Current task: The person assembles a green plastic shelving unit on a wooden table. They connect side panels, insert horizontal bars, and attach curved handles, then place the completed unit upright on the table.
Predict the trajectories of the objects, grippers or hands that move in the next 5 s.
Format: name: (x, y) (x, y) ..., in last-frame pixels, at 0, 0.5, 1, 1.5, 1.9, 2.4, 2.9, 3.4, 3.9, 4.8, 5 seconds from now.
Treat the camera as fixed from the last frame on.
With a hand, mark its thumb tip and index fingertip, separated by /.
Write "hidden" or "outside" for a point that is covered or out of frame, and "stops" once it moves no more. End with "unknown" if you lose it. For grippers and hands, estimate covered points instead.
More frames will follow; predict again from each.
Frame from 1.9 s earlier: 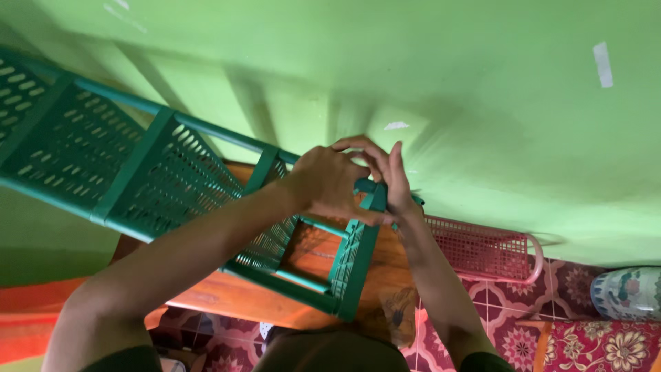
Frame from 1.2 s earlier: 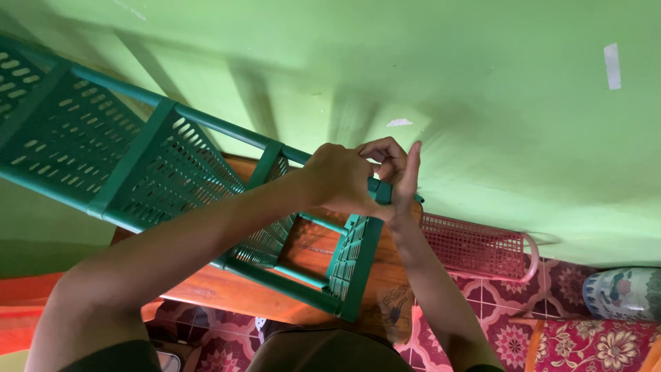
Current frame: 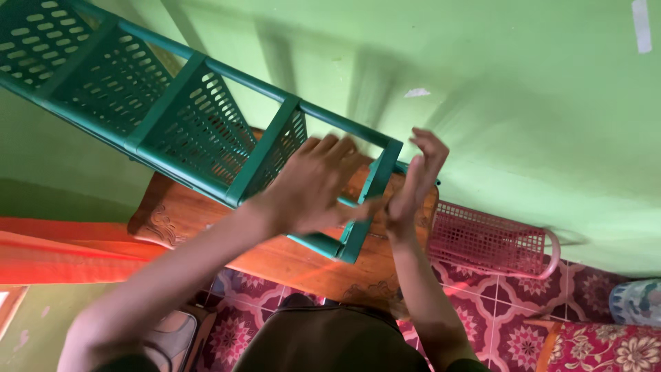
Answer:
green plastic shelving unit: (191, 129) (194, 132) (195, 125) (198, 136) (215, 139) (233, 135) (250, 135) (253, 139) (286, 154) (333, 163) (330, 165)
left hand: (377, 205)/(360, 162) (364, 265)/(329, 211) (367, 265)/(320, 225) (372, 253)/(337, 207) (303, 234)/(267, 214) (302, 215)/(296, 214) (313, 240)/(305, 238) (340, 242)/(337, 230) (382, 246)/(379, 232) (380, 265)/(367, 249) (346, 237)/(340, 225)
right hand: (422, 156)/(412, 138) (379, 210)/(353, 209) (373, 212)/(366, 220) (395, 209)/(369, 209) (387, 240)/(389, 219) (361, 277)/(370, 266) (354, 267)/(362, 271) (391, 258)/(408, 265) (399, 259)/(384, 246) (459, 266)/(438, 256) (454, 267)/(447, 249)

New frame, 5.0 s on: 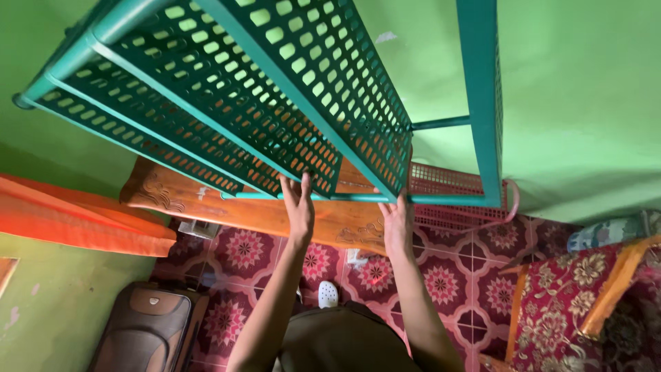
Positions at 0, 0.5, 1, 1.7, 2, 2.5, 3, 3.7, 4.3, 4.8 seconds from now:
green plastic shelving unit: (284, 109) (267, 111) (229, 117) (187, 110) (176, 111) (139, 104) (132, 99) (245, 85) stops
left hand: (306, 178)/(301, 170) (289, 188)/(283, 192) (258, 196)/(250, 199) (227, 195)/(226, 184) (219, 195)/(219, 184) (201, 182)/(199, 179) (248, 206)/(241, 201) (352, 159)/(346, 156) (365, 156)/(358, 149) (364, 156)/(358, 153)
right hand: (402, 190)/(398, 180) (440, 200)/(445, 192) (394, 221)/(403, 211) (354, 209)/(356, 206) (341, 206)/(345, 201) (302, 203)/(306, 203) (288, 206)/(301, 204) (373, 167)/(375, 168) (389, 168)/(384, 171) (387, 155)/(386, 155)

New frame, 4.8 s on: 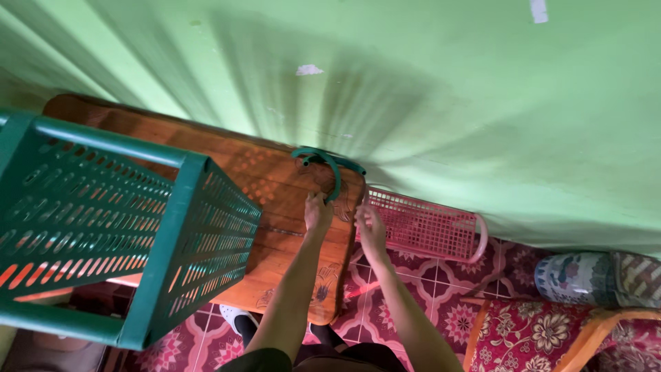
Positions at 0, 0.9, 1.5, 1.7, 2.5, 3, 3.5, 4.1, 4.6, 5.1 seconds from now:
green plastic shelving unit: (103, 222) (103, 222) (103, 222) (103, 222) outside outside outside outside outside outside
curved green plastic handle: (329, 160) (351, 170) (327, 239) (312, 265) (252, 282) (243, 276) (248, 277) (258, 268) (251, 251) (260, 242)
left hand: (331, 201)/(325, 196) (326, 218)/(325, 209) (284, 262)/(286, 254) (263, 299)/(266, 287) (163, 367)/(90, 313) outside/(116, 295) (186, 367)/(130, 309) (187, 358)/(128, 310) (164, 281)/(117, 197) (216, 198)/(183, 154)
right hand: (356, 212)/(356, 208) (346, 182)/(341, 187) (328, 210)/(324, 210) (306, 228)/(306, 206) (242, 239)/(232, 210) (242, 229)/(232, 201) (244, 235)/(238, 205) (248, 232)/(242, 207) (227, 173)/(220, 184) (229, 164)/(234, 195)

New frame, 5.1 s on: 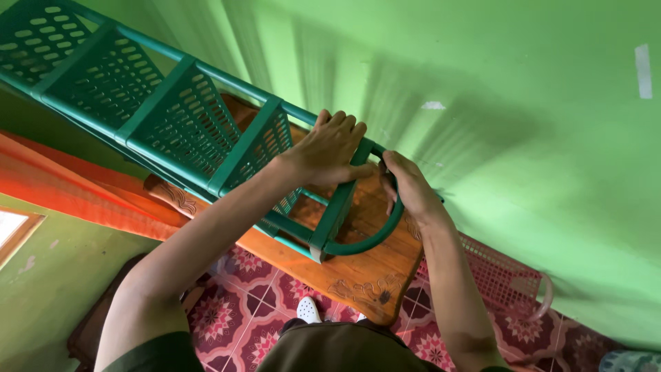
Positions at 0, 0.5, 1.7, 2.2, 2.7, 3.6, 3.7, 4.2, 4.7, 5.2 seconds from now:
green plastic shelving unit: (191, 129) (187, 138) (194, 144) (211, 143) (211, 143) (211, 143) (211, 143) (211, 143) (211, 143) (235, 180)
curved green plastic handle: (397, 212) (394, 226) (407, 225) (384, 226) stops
curved green plastic handle: (439, 196) (439, 196) (439, 196) (439, 196) (439, 196) (420, 189) (422, 190) (414, 216) (391, 266) (381, 279)
left hand: (374, 174)/(353, 142) (365, 201)/(354, 149) (333, 262)/(307, 237) (334, 253)/(301, 263) (395, 247)/(385, 248) (402, 186)/(392, 178) (400, 188)/(393, 182) (387, 223)/(380, 216) (352, 267)/(352, 266) (313, 259)/(295, 250)
right hand: (391, 152)/(382, 177) (393, 194)/(406, 170) (343, 272)/(359, 258) (363, 253)/(368, 244) (422, 242)/(429, 250) (440, 196)/(437, 197) (442, 197)/(443, 197) (444, 217)/(440, 220) (391, 256)/(385, 253) (379, 263)/(375, 271)

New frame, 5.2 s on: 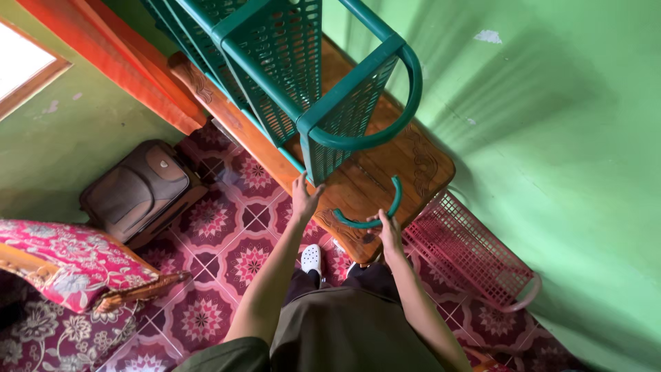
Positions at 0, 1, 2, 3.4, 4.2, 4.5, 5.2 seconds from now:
green plastic shelving unit: (284, 67) (305, 85) (315, 82) (294, 35) (355, 81) (355, 96) (368, 94)
curved green plastic handle: (380, 220) (399, 217) (398, 217) (389, 206) hidden hidden (384, 204)
left hand: (323, 184)/(308, 170) (336, 204)/(329, 198) (344, 205)/(337, 196) (245, 53)/(247, 49) (319, 159)/(302, 142) (353, 227)/(344, 191) (370, 233)/(373, 218)
right hand: (383, 207)/(376, 214) (402, 203)/(398, 211) (388, 199)/(416, 200) (363, 181)/(361, 183) (405, 219)/(384, 211) (396, 215)/(376, 209) (381, 192)/(381, 201)

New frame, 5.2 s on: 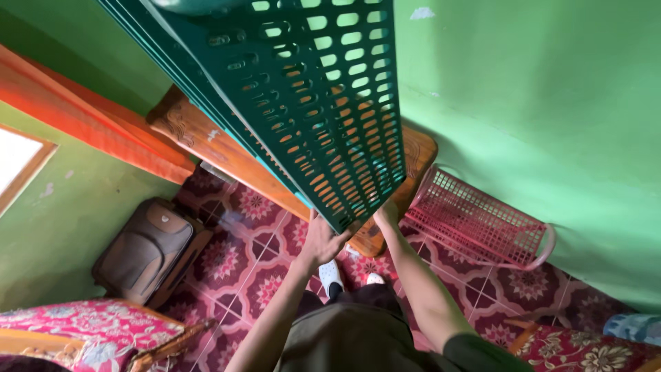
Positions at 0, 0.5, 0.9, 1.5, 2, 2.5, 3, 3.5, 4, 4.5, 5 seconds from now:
green plastic shelving unit: (289, 93) (294, 96) (295, 95) (295, 97) (291, 96) (294, 93) (299, 98) (298, 99) (302, 87) (297, 98) (313, 106)
curved green plastic handle: (377, 196) (381, 233) (419, 225) (441, 229) (426, 222) (423, 223) (407, 234) (406, 235) (406, 233) (405, 224) (406, 225)
left hand: (357, 226)/(358, 212) (361, 233)/(368, 223) (359, 224)/(370, 219) (372, 255)/(366, 212) (371, 249)/(365, 223) (372, 245)/(365, 220) (368, 255)/(367, 226) (362, 257)/(360, 226) (362, 254)/(360, 218) (372, 253)/(364, 198) (371, 248)/(368, 198)
right hand: (369, 186)/(373, 194) (385, 200)/(380, 203) (411, 226)/(409, 227) (431, 225)/(426, 225) (420, 216)/(412, 219) (418, 217)/(409, 220) (426, 198)/(420, 197) (414, 188)/(408, 181) (410, 187)/(403, 193) (411, 160)/(394, 168) (412, 158)/(395, 166)

